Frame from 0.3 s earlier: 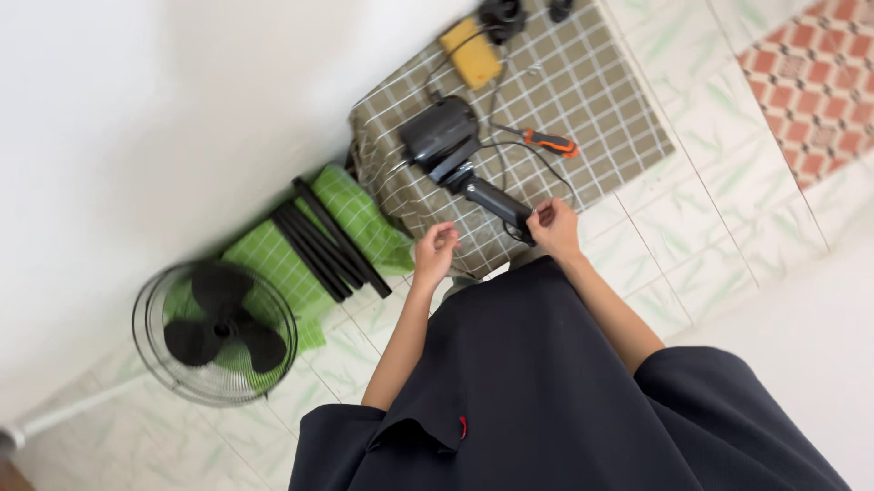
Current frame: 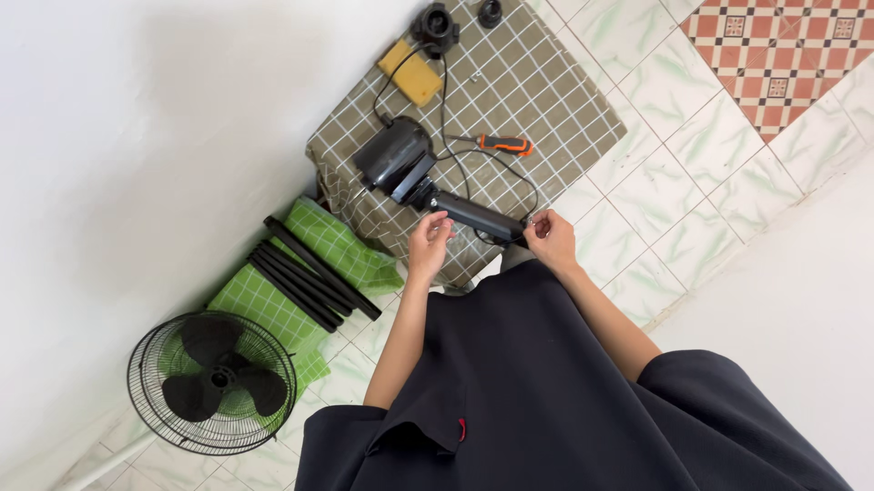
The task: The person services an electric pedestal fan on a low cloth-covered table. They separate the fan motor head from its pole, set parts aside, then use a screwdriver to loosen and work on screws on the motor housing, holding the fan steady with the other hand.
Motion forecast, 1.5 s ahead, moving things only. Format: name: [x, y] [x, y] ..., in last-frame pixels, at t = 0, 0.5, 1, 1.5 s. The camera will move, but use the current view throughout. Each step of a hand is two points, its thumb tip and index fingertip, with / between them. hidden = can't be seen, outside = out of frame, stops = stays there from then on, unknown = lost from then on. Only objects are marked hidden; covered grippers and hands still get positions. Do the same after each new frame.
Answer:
small metal screw: [531, 224] [535, 110] [512, 40] [507, 34]
left hand: [449, 220]/[447, 211] [482, 183]/[478, 176] [494, 191]/[487, 185] [459, 191]/[448, 197]
right hand: [528, 224]/[534, 221] [529, 110]/[539, 102] [502, 40]/[510, 31] [501, 83]/[508, 67]

